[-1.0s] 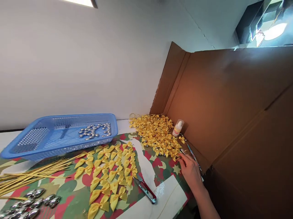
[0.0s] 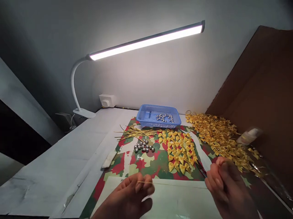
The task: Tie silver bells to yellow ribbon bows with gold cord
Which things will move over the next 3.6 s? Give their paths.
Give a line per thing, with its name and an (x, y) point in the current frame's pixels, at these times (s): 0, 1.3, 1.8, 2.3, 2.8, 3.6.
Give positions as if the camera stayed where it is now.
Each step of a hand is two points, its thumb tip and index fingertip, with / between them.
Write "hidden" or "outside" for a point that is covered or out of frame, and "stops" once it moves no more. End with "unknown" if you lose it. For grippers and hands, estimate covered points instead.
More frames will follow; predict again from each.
gold cord: hidden (171, 203) (171, 203) (171, 203) (171, 203) (154, 196)
left hand: (145, 177)/(139, 190) (110, 168)/(111, 158) (138, 186)/(142, 189) (133, 178)/(137, 181) (139, 180)/(139, 194) (150, 192)/(153, 198)

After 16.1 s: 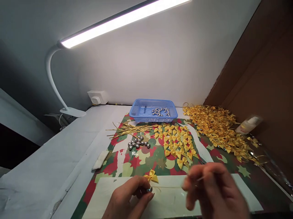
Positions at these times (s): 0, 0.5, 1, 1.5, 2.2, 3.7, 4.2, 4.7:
yellow ribbon bow: (152, 177) (152, 180) (153, 179) (152, 179) (153, 179) hidden hidden (155, 183)
gold cord: hidden (189, 200) (163, 206) (156, 195) (158, 197) hidden hidden (164, 190)

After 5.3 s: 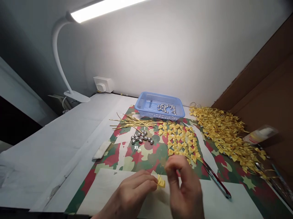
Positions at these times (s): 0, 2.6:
yellow ribbon bow: (160, 182) (157, 188)
gold cord: (164, 171) (165, 180)
left hand: (153, 183)/(160, 195) (164, 195)/(158, 195)
right hand: (171, 165)/(166, 173) (165, 192)/(165, 208)

